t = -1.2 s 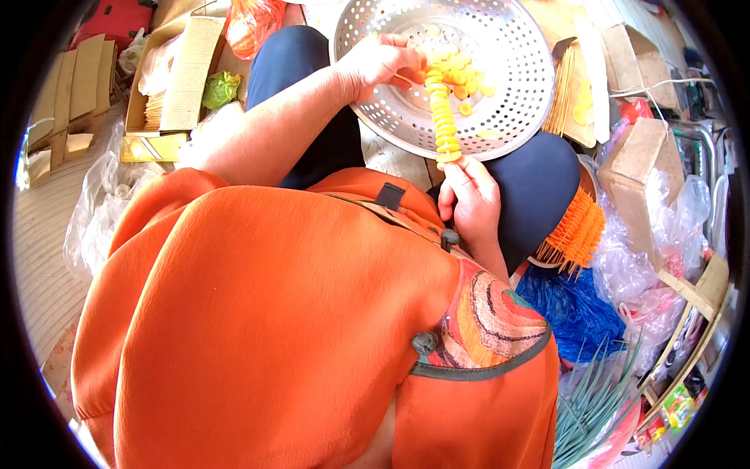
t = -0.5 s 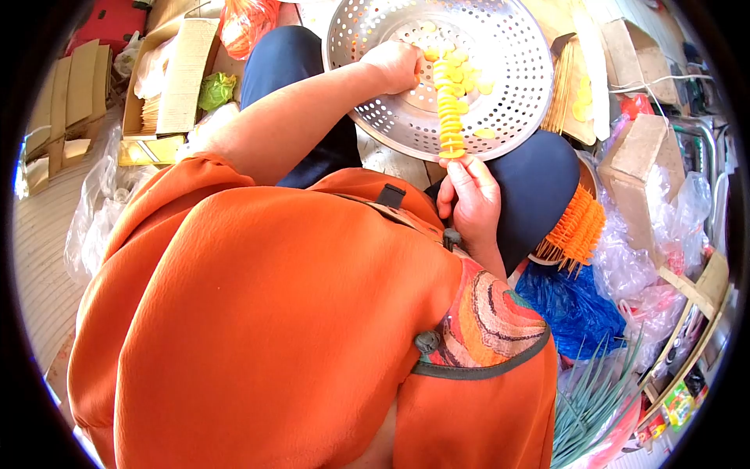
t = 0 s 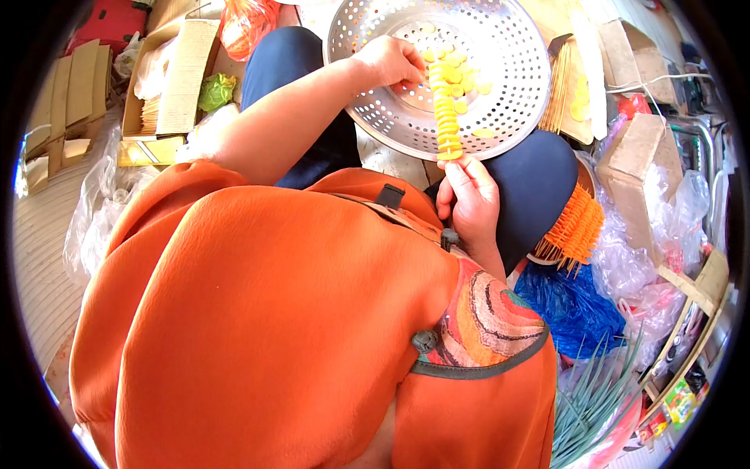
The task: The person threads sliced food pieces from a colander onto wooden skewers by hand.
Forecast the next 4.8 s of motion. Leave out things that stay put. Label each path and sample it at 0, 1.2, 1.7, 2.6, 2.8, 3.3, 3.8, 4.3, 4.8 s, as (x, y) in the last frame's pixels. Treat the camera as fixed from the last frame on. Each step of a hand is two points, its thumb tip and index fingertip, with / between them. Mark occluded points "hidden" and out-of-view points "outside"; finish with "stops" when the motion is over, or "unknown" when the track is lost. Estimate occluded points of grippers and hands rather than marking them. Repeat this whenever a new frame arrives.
wooden skewer stacked with orange slices: (445, 111) (430, 117) (425, 118) (427, 123) (430, 118) (434, 115) (484, 110) (493, 109) (487, 112)
round orange food slice: (422, 66) (406, 40) (403, 38) (409, 52) (415, 61) (423, 68) hidden hidden hidden
left hand: (418, 78)/(418, 76) (404, 41)/(403, 39) (400, 40)/(399, 36) (405, 50)/(410, 49) (412, 65)/(418, 67) (414, 61)/(419, 62) (438, 93)/(429, 86) (443, 109)/(444, 104) (452, 108)/(459, 106)
right hand: (452, 164)/(442, 165) (443, 171)/(433, 171) (439, 172)/(431, 172) (441, 175)/(433, 175) (442, 169)/(434, 172) (443, 166)/(435, 167) (477, 165)/(466, 160) stops

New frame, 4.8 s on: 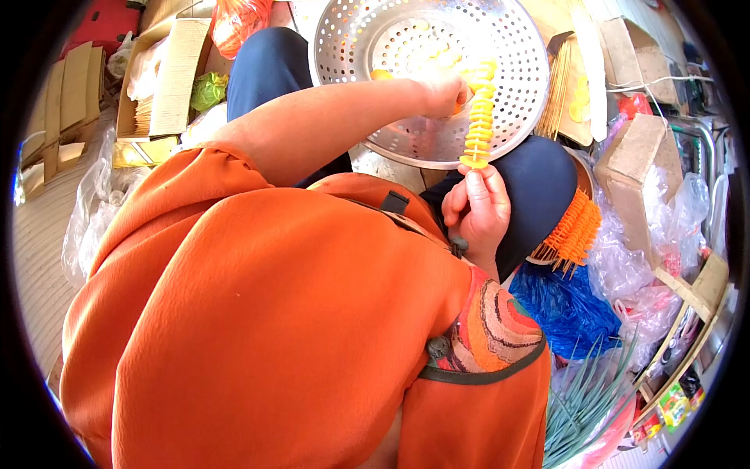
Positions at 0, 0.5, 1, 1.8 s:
wooden skewer stacked with orange slices: (480, 116) (472, 118) (424, 122) (416, 125)
round orange food slice: hidden (453, 94) (402, 44) (392, 38)
left hand: (446, 109)/(454, 106) (445, 100)/(446, 96) (403, 47)/(402, 43) (392, 39)/(389, 36)
right hand: (474, 172)/(462, 169) (470, 173)/(457, 169) (440, 181)/(428, 179) (433, 184)/(423, 183)

